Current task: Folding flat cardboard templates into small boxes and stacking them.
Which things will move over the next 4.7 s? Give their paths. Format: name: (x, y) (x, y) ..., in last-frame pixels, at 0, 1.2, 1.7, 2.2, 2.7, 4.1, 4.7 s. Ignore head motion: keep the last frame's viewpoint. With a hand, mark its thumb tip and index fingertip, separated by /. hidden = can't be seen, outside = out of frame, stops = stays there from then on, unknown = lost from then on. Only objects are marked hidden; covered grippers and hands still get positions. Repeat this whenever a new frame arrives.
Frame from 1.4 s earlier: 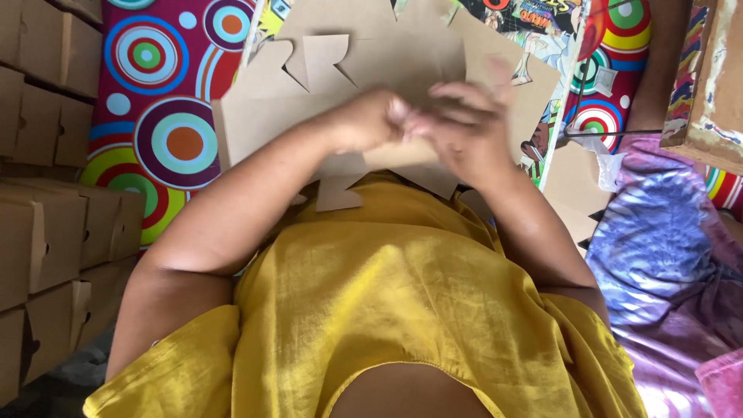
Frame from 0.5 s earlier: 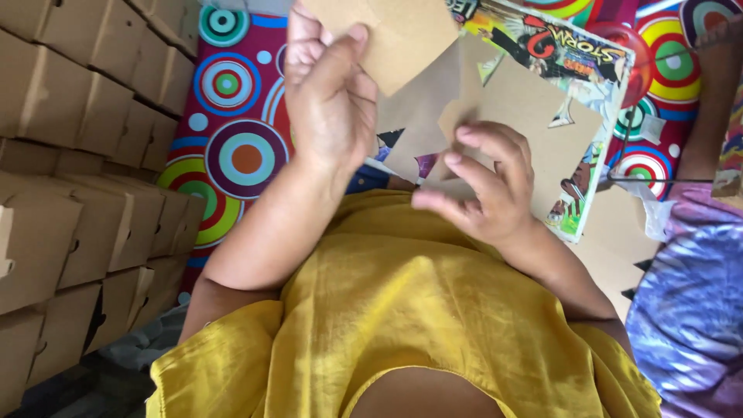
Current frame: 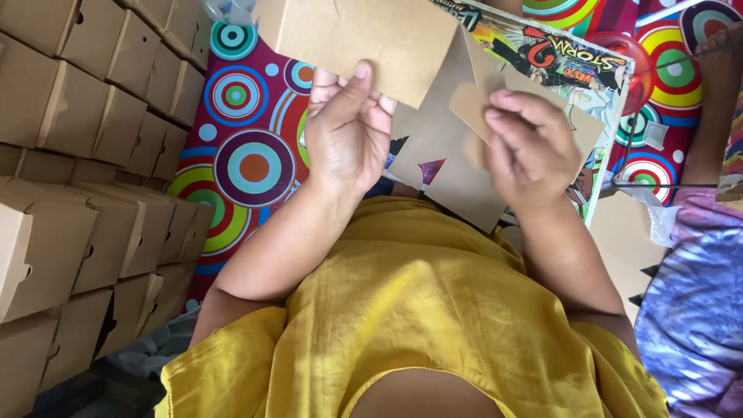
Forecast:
brown cardboard box template: (389, 52) (416, 89) (427, 72) (477, 147) (404, 123) (424, 107) (405, 113)
left hand: (371, 72)/(336, 104) (427, 124)/(438, 146) (446, 160)/(444, 123) (403, 146)/(395, 60) (351, 105)/(358, 107) (405, 194)/(382, 166) (368, 213)/(343, 187)
right hand: (492, 122)/(490, 114) (452, 123)/(445, 119) (479, 91)/(480, 82) (499, 76)/(489, 68) (585, 112)/(601, 104) (412, 205)/(412, 164) (407, 170)/(415, 129)

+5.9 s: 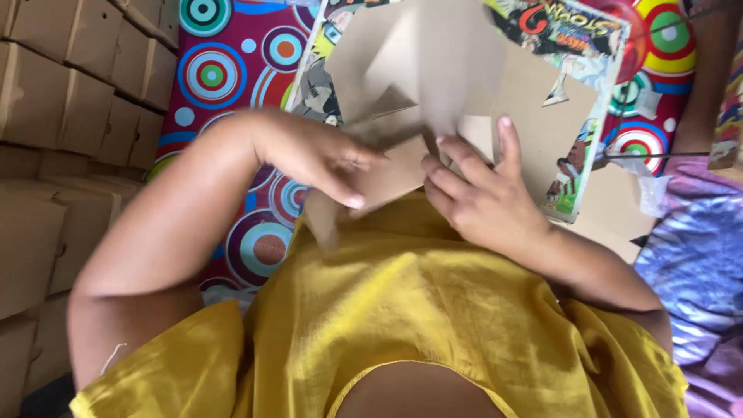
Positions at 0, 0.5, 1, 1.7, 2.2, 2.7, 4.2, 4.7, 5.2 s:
brown cardboard box template: (412, 104) (412, 92) (416, 112) (416, 133) (427, 148) (430, 155) (417, 166) (413, 165) (413, 125)
left hand: (357, 206)/(384, 158) (414, 159)/(419, 137) (396, 160)/(407, 141) (414, 170)/(430, 150) (433, 172)/(445, 158) (432, 171)/(452, 147) (427, 189)/(449, 168) (430, 172)/(443, 158) (411, 117)/(407, 122)
right hand: (434, 178)/(431, 176) (468, 179)/(455, 179) (481, 124)/(496, 88) (450, 164)/(474, 130) (431, 163)/(444, 150) (451, 162)/(464, 166) (437, 179)/(440, 181) (426, 176)/(424, 187) (458, 163)/(452, 167)

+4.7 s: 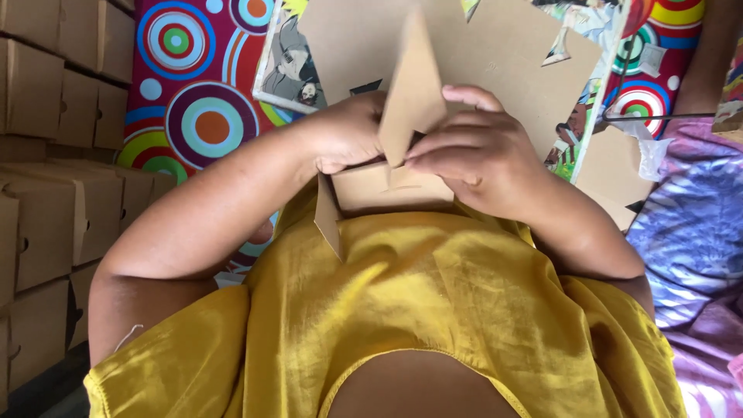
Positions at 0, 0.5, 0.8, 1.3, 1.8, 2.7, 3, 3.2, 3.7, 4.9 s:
brown cardboard box template: (401, 145) (399, 100) (394, 18) (394, 6) (414, 17) (428, 21) (421, 14) (419, 14) (437, 36) (434, 71)
left hand: (420, 152)/(433, 135) (397, 90)/(392, 97) (367, 23)/outside (390, 31)/(371, 20) (410, 38)/(400, 35) (408, 50)/(420, 62) (423, 52)/(425, 62) (418, 49)/(415, 64) (472, 131)/(475, 116) (378, 62)/(377, 19)
right hand: (415, 158)/(413, 171) (449, 144)/(443, 149) (394, 148)/(442, 102) (448, 83)/(436, 74) (430, 73)/(435, 73) (442, 84)/(448, 81) (454, 62)/(447, 52) (443, 49)/(450, 36) (507, 58)/(492, 53) (513, 40)/(508, 56)

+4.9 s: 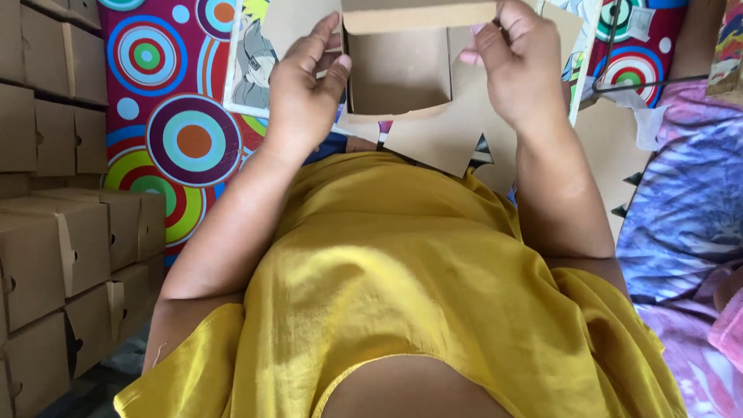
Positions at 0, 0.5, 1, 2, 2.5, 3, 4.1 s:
brown cardboard box template: (401, 64) (401, 58) (406, 53) (383, 59) (387, 62) stops
left hand: (342, 61)/(335, 16) (340, 69)/(346, 35) (365, 78)/(359, 41) (322, 84)/(341, 51) (348, 104)/(336, 44) (347, 117)/(350, 71) (356, 100)/(344, 55)
right hand: (479, 23)/(476, 40) (465, 66)/(452, 24) (463, 80)/(451, 45) (456, 132)/(464, 11) (406, 112)/(386, 85) (402, 120)/(378, 94) (423, 124)/(415, 114)

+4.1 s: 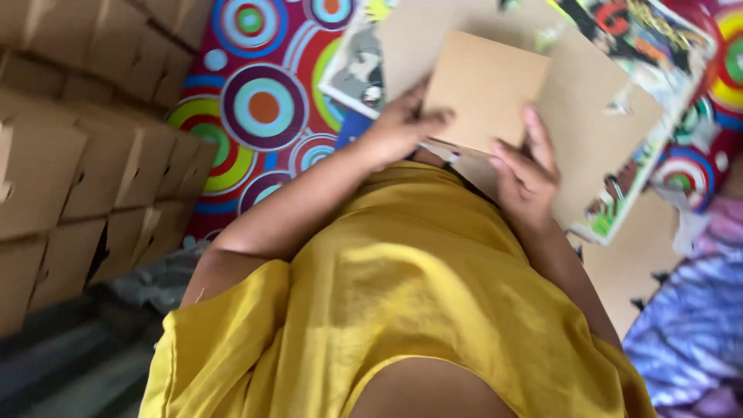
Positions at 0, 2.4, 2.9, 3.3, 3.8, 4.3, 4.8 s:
brown cardboard box template: (557, 122) (496, 91) (509, 98) (512, 92) (500, 94) (506, 87) (499, 87)
left hand: (446, 114)/(446, 71) (292, 143)/(268, 110) (468, 168)/(494, 143) (502, 141)/(502, 136) (517, 138)/(513, 111) (495, 116)/(499, 105) (467, 136)/(470, 131)
right hand: (499, 154)/(498, 142) (510, 197)/(519, 158) (572, 159)/(559, 162) (592, 145)/(578, 149) (503, 187)/(523, 160) (624, 224)/(627, 186) (557, 188)/(570, 194)

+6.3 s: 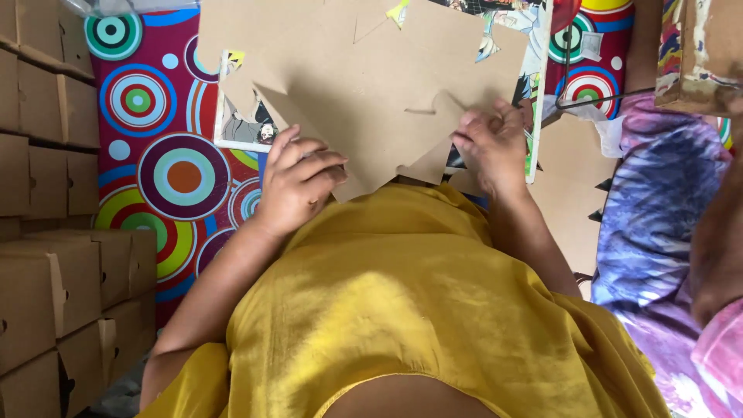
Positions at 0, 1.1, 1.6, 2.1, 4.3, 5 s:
brown cardboard box template: (360, 81) (357, 91) (356, 100) (335, 91) (378, 84) (358, 79)
left hand: (346, 171)/(343, 179) (326, 178)/(331, 186) (306, 172)/(311, 175) (285, 145)/(286, 147) (259, 122)/(280, 95) (342, 126)/(322, 105)
right hand: (474, 117)/(498, 98) (422, 148)/(410, 134) (409, 181)/(407, 141) (392, 119)/(383, 112) (406, 139)/(407, 137) (388, 115)/(404, 102)

